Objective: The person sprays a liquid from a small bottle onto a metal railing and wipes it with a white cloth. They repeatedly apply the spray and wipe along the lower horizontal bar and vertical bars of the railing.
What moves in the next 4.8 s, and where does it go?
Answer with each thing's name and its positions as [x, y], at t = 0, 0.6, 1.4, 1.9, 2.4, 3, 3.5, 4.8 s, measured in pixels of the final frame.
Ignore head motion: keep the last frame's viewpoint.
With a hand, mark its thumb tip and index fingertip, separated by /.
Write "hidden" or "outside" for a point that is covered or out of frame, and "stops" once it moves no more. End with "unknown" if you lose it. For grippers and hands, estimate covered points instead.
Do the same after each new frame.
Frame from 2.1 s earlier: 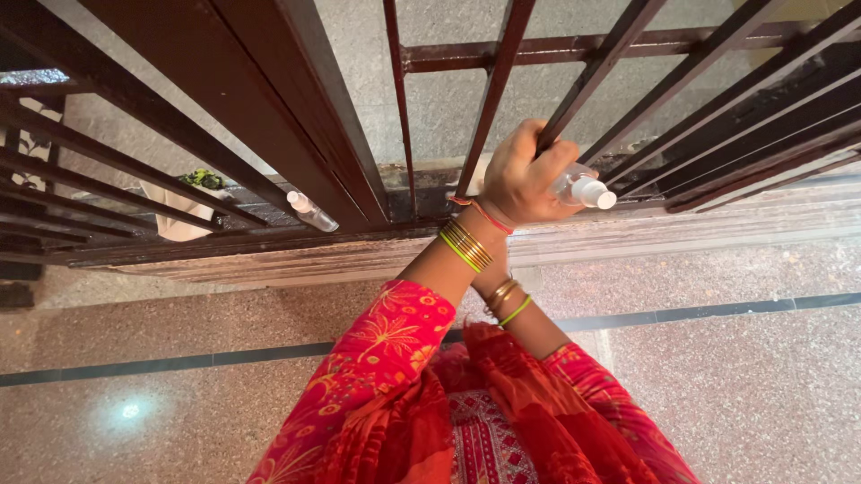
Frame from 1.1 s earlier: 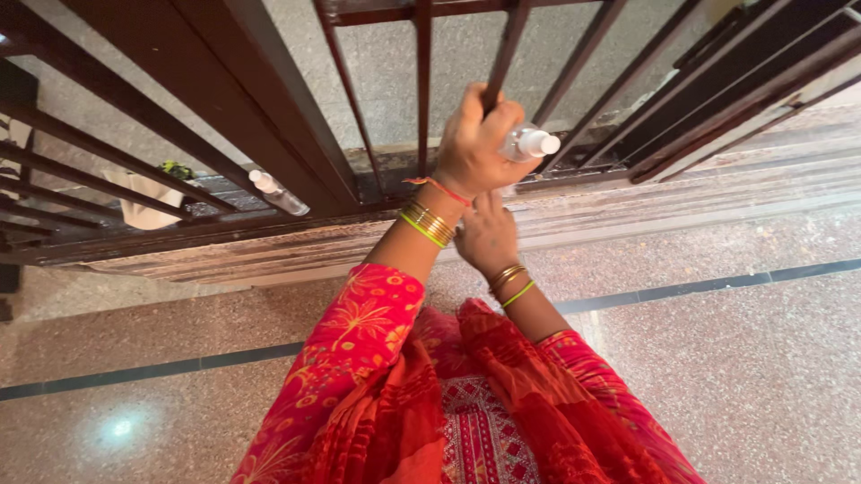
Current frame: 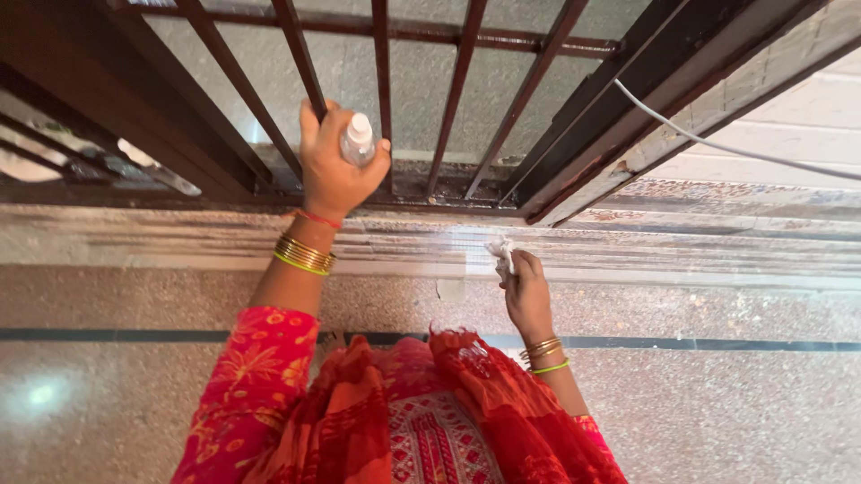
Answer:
small clear spray bottle with white nozzle: [358, 140] [346, 130] [357, 130] [345, 117] [347, 119] [366, 149] [375, 158] [373, 175]
crumpled white cloth: [502, 255] [525, 188] [507, 183] [500, 215] [486, 206] [485, 210] [481, 181] [466, 173]
left hand: [380, 141]/[356, 119] [377, 137]/[339, 99] [384, 138]/[352, 108] [375, 129]/[340, 98] [374, 126]/[345, 88] [388, 155]/[363, 130] [385, 167]/[360, 135] [384, 192]/[367, 146]
right hand: [510, 269]/[510, 248] [508, 216]/[524, 191] [504, 209]/[516, 184] [509, 242]/[505, 215] [487, 227]/[475, 197] [448, 244]/[480, 202] [429, 220]/[458, 188] [425, 211]/[432, 186]

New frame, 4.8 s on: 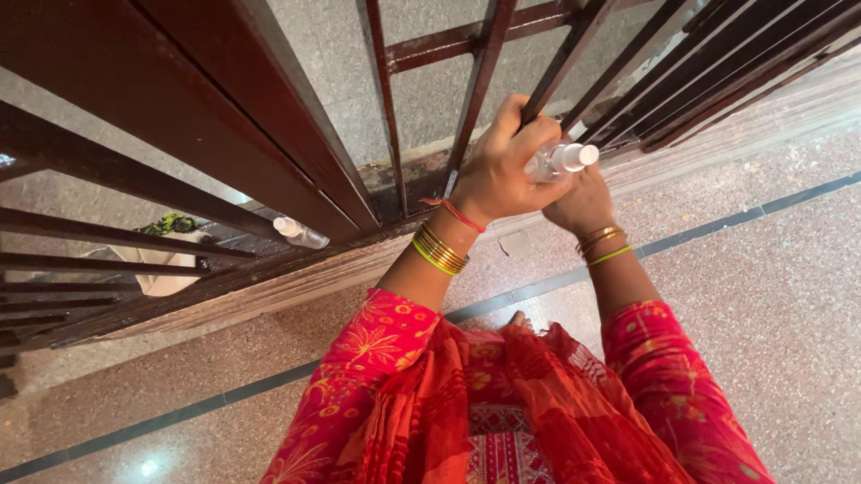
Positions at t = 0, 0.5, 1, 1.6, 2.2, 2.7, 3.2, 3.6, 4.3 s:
small clear spray bottle with white nozzle: [561, 160] [530, 148] [520, 145] [522, 151] [521, 148] [509, 142] [496, 142] [504, 143] [511, 153]
crumpled white cloth: [576, 134] [571, 137] [553, 135] [489, 154] [414, 176] [535, 170] [612, 158] [657, 123] [628, 152]
left hand: [570, 174]/[555, 134] [541, 154]/[526, 128] [536, 146]/[517, 124] [534, 157]/[516, 131] [536, 155]/[518, 131] [530, 142]/[510, 122] [520, 124]/[496, 117] [528, 125]/[503, 119] [535, 130]/[508, 126]
right hand: [539, 184]/[540, 158] [538, 170]/[553, 141] [514, 185]/[528, 161] [425, 206]/[426, 169] [421, 243]/[412, 215] [510, 200]/[521, 168] [616, 171]/[633, 149] [649, 122]/[660, 120] [589, 189]/[615, 137]

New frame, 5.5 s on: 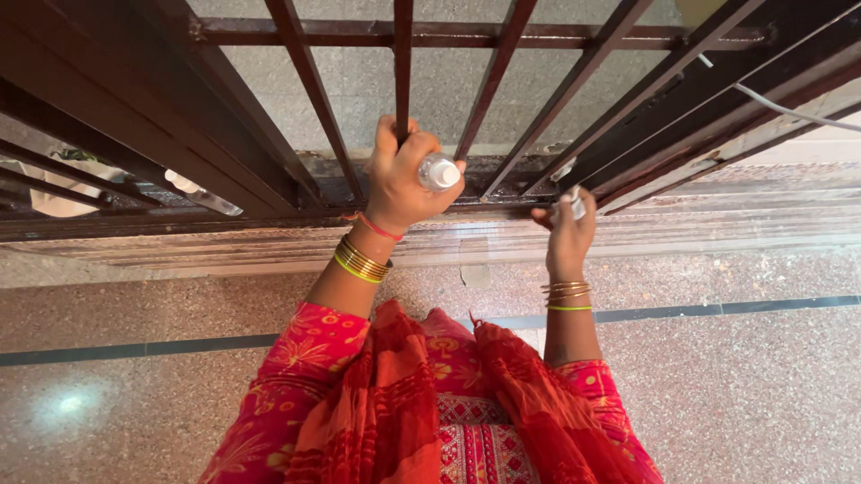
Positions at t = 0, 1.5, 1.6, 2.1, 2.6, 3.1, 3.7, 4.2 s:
crumpled white cloth: [572, 203] [768, 97] [781, 91] [578, 197] [582, 180] [548, 190] [708, 101] [606, 197]
right hand: [562, 198]/[568, 188] [693, 70]/[692, 68] [697, 75]/[695, 77] [546, 205]/[543, 194] [557, 178]/[562, 164] [549, 185]/[544, 179] [695, 90]/[704, 88] [604, 199]/[615, 192]

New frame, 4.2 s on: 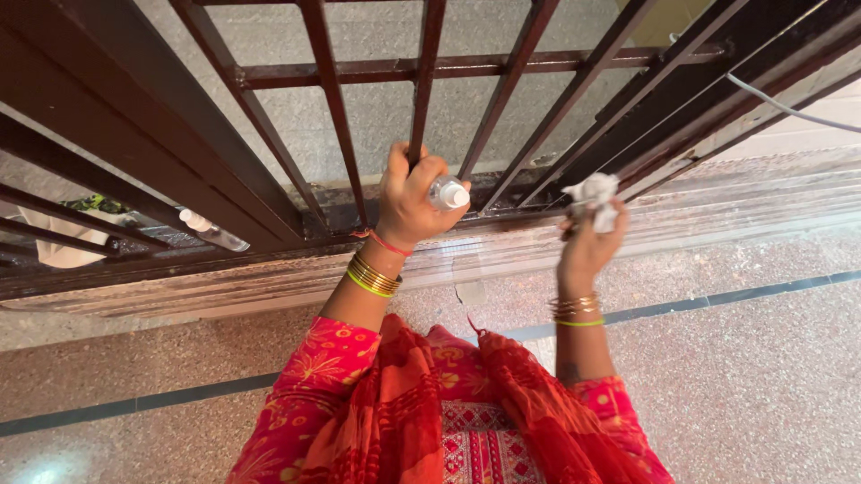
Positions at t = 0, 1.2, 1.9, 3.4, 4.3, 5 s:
crumpled white cloth: [595, 199] [596, 185] [539, 209] [523, 225] [477, 225] [478, 224]
left hand: [467, 185]/[443, 169] [465, 186]/[444, 170] [464, 186]/[442, 168] [463, 189]/[440, 170] [458, 195]/[438, 171] [467, 220]/[447, 180]
right hand: [594, 201]/[603, 194] [590, 182]/[595, 183] [526, 212]/[533, 207] [505, 234]/[502, 215] [446, 256]/[435, 239] [400, 235]/[414, 202]

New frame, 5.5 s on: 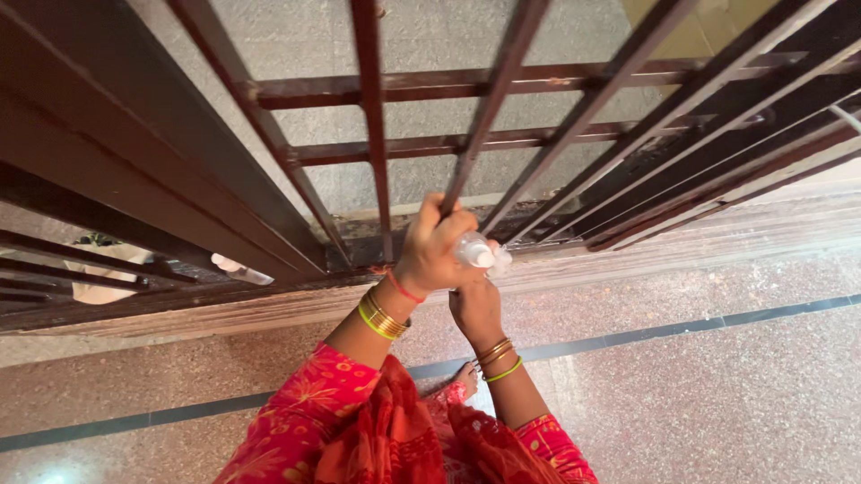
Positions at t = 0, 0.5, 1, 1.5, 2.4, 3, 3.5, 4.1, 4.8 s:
small clear spray bottle with white nozzle: [474, 250] [468, 233] [459, 240] [455, 244] [453, 247] [461, 239] [480, 242] [482, 247] [491, 253]
crumpled white cloth: [496, 258] [536, 242] [609, 242] [659, 236] [583, 234] [599, 264] [580, 261] [566, 250] [517, 264]
left hand: [493, 248]/[472, 227] [491, 222]/[473, 211] [485, 224]/[462, 219] [480, 226]/[456, 221] [481, 224]/[453, 218] [486, 218]/[461, 213] [503, 224]/[478, 219] [498, 228]/[473, 224] [505, 249]/[480, 228]
right hand: [453, 288]/[454, 275] [511, 267]/[503, 257] [585, 258]/[574, 252] [616, 252]/[635, 228] [549, 257]/[569, 210] [569, 280]/[581, 252] [539, 273]/[551, 247] [530, 260]/[546, 221] [454, 283]/[463, 259]

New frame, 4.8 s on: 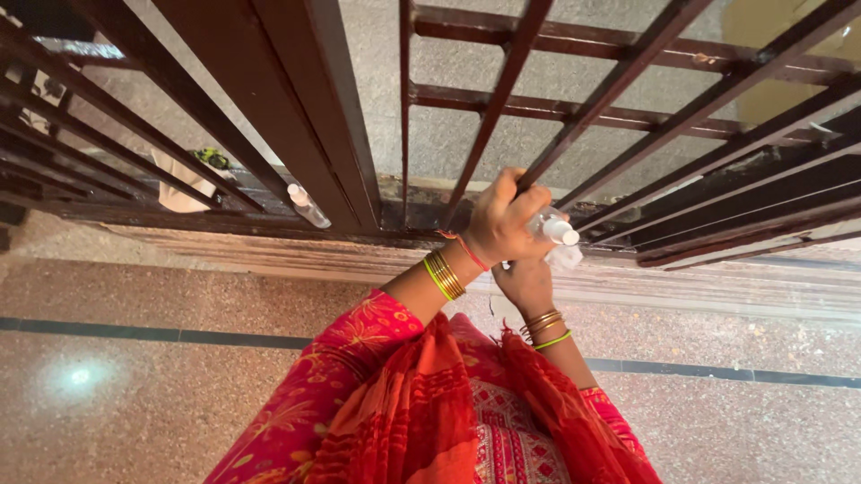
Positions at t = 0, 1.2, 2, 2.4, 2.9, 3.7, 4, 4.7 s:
small clear spray bottle with white nozzle: [552, 227] [540, 230] [500, 194] [474, 181] [484, 187] [531, 208] [558, 210] [557, 213]
crumpled white cloth: [562, 254] hidden [598, 250] [593, 243] [592, 245] [563, 245] [529, 242] [446, 234]
left hand: [566, 226]/[546, 198] [558, 235]/[541, 201] [520, 187]/[503, 174] [501, 172]/[480, 162] [515, 179]/[484, 166] [549, 200]/[521, 179] [565, 207]/[540, 178] [561, 202]/[538, 179]
right hand: [494, 260]/[508, 239] [487, 262]/[498, 243] [561, 269]/[575, 233] [569, 258]/[568, 232] [565, 259]/[567, 230] [523, 250]/[531, 230] [439, 251]/[445, 235] [445, 254]/[447, 229]

